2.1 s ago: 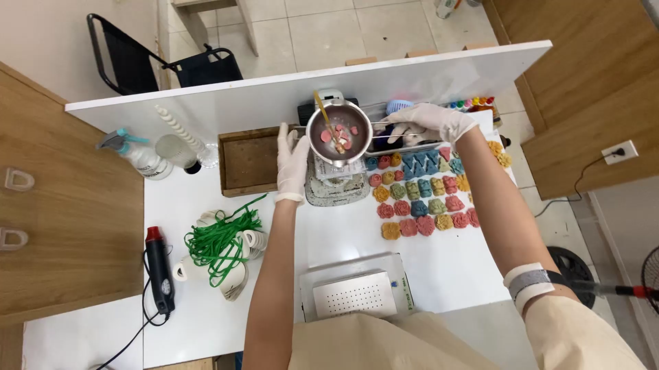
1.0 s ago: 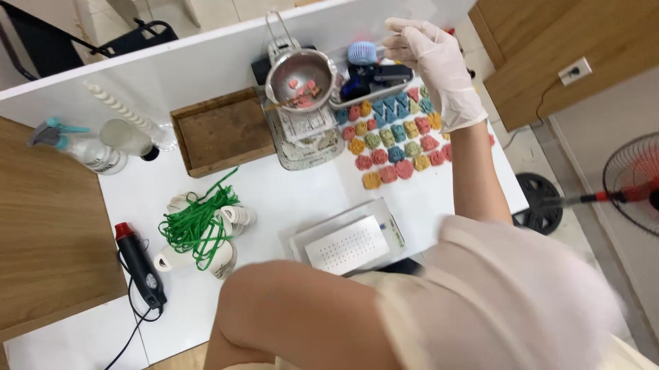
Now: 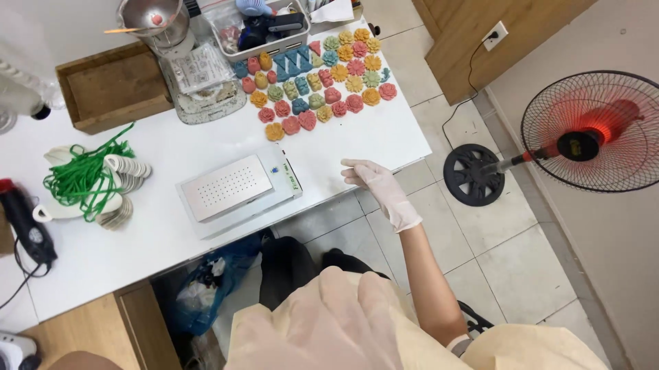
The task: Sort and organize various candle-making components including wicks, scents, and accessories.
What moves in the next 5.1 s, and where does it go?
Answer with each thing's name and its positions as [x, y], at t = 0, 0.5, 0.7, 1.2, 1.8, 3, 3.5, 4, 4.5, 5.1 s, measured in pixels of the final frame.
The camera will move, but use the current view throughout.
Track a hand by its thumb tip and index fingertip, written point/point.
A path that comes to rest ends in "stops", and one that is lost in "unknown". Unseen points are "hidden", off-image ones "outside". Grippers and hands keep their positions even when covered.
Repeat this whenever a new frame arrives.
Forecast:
steel melting pot with wire handle: [153, 16] [153, 16] [153, 16] [153, 16] [182, 40] [237, 181] stops
gold stirring spoon: [126, 30] [126, 30] [126, 30] [126, 30] [191, 71] [255, 196] stops
stack of white printed packets: [200, 69] [200, 69] [200, 69] [200, 69] [200, 69] [200, 69] [232, 60] [219, 56] [219, 65] [211, 95]
right hand: [357, 167]/[344, 164] [350, 188]/[337, 185] [332, 183]/[319, 182] [220, 49]/[226, 61] [266, 69]/[266, 80] [282, 96]/[277, 99] [286, 112]/[283, 111] [350, 162]/[347, 163] [336, 155]/[335, 156] [234, 127]/[248, 68]

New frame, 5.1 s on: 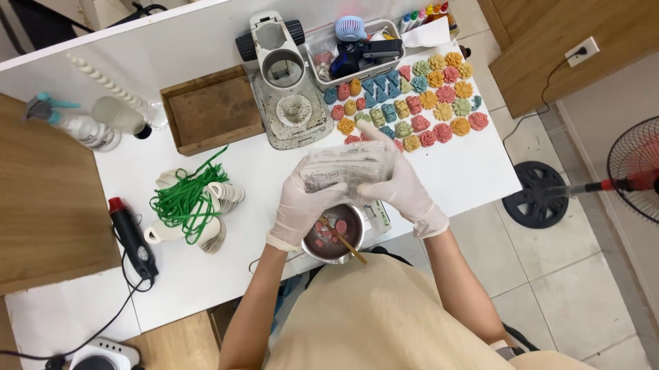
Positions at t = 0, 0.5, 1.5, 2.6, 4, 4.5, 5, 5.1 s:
stack of white printed packets: [346, 168] [431, 183] [431, 196] [446, 204] [338, 168] [319, 133] [318, 80] [315, 80]
left hand: [344, 189]/[339, 160] [419, 202]/[412, 174] [422, 202]/[415, 187] [435, 216]/[430, 197] [319, 164]/[308, 153] [300, 139]/[305, 136] [299, 92]/[295, 89] [294, 88]/[290, 86]
right hand: [360, 193]/[364, 127] [433, 199]/[433, 166] [432, 206]/[439, 184] [454, 211]/[465, 186] [353, 163]/[351, 152] [342, 136]/[351, 121] [429, 153]/[445, 145] [439, 160]/[456, 153]

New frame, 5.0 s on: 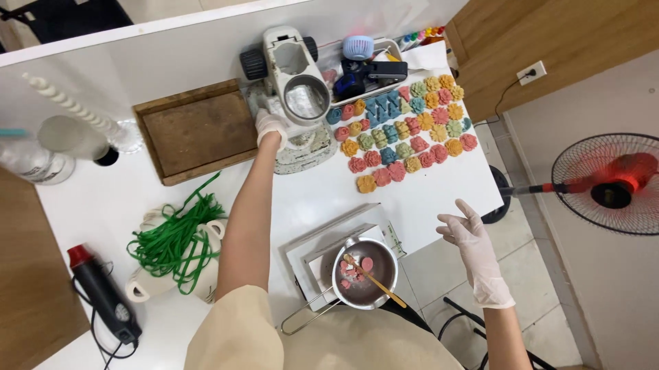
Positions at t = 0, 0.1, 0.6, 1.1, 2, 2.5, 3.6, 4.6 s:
gold stirring spoon: [378, 284] [378, 284] [378, 284] [378, 284] [378, 284] [311, 302] [316, 250] [316, 250]
stack of white printed packets: [300, 108] [296, 106] [289, 101] [283, 107] [258, 152] stops
left hand: [279, 120]/[272, 116] [272, 116]/[266, 112] [248, 92]/[248, 95] [275, 131]/[241, 113] [344, 361]/outside [355, 320]/[344, 311] [315, 348]/[312, 329] outside
right hand: [450, 220]/[458, 203] [459, 225]/[466, 211] [453, 234]/[456, 221] [441, 225]/[436, 209] [409, 204]/[393, 201] [404, 233]/[386, 225] [360, 264]/[341, 241] outside

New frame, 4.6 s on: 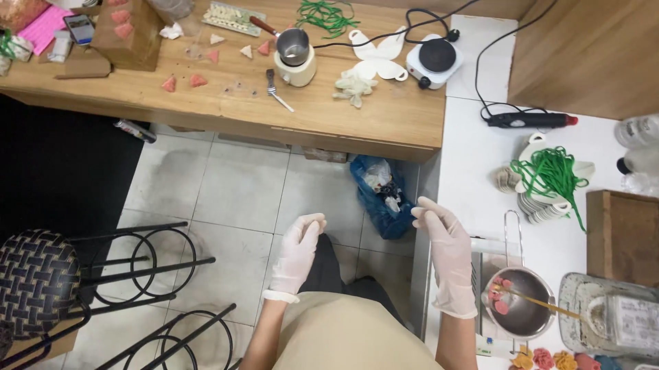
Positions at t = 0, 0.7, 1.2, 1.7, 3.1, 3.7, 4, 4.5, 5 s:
awl with wooden handle: hidden hidden hidden hidden hidden [153, 129] [182, 264] outside outside
left hand: [316, 225]/[322, 218] [134, 136]/[140, 128] [114, 103]/[115, 95] [20, 57]/[27, 52] unknown
right hand: [430, 213]/[423, 202] [205, 103]/[209, 98] [189, 63]/[190, 63] [162, 47]/[162, 46] [158, 65]/[167, 61] [135, 133]/[145, 107] [177, 268]/[181, 257] outside outside

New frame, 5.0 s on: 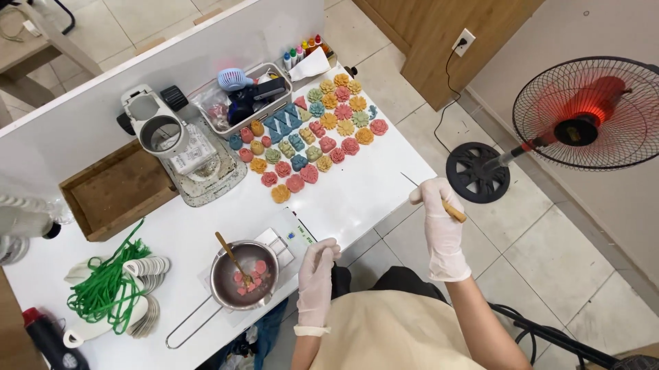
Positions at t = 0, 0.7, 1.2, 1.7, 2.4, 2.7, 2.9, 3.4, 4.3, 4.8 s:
awl with wooden handle: [443, 205] [432, 122] [420, 82] [401, 77] [350, 52] [316, 37] [298, 57] [305, 63] [310, 55] [321, 56]
white paper sheet: [309, 65] [309, 65] [309, 65] [309, 65] [328, 60] [289, 57] [267, 80] stops
left hand: [329, 252]/[335, 245] [345, 202]/[344, 194] unknown
right hand: [428, 186]/[418, 197] [421, 107]/[410, 123] [405, 74]/[398, 89] [384, 70]/[379, 83] [337, 56]/[343, 51] [301, 47]/[305, 40] [288, 67]/[292, 62] [300, 61]/[305, 59] [306, 52]/[305, 49] [315, 55]/[318, 54]

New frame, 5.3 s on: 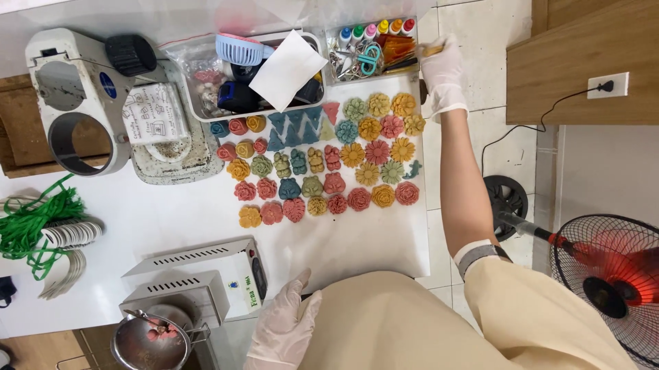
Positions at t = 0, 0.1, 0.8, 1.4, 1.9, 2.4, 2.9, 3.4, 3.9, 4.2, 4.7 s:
awl with wooden handle: [436, 49] [427, 49] [431, 44] [424, 232] [377, 259] [383, 244] [411, 170] [342, 32] [321, 30] [338, 19] [355, 169]
clear box of dye bottles and tools: [373, 51] [370, 51] [382, 46] [370, 226] [332, 255] [327, 248] [339, 251] stops
left hand: [316, 296]/[304, 271] [318, 299]/[306, 271] [321, 317]/[307, 288] [309, 288]/[301, 271] [296, 271]/[290, 251] [293, 271]/[281, 252] [298, 272]/[288, 252] [315, 281]/[301, 265] [326, 281]/[303, 266] [303, 303]/[282, 290] [135, 354]/[103, 337]
right hand: [423, 45]/[438, 44] [416, 46]/[427, 48] [430, 39]/[430, 41] [419, 226]/[418, 231] [373, 252]/[372, 254] [378, 244]/[381, 241] [407, 178]/[412, 171] [332, 41]/[344, 43] [330, 36]/[335, 36] [353, 21]/[358, 24] [349, 180]/[356, 184]

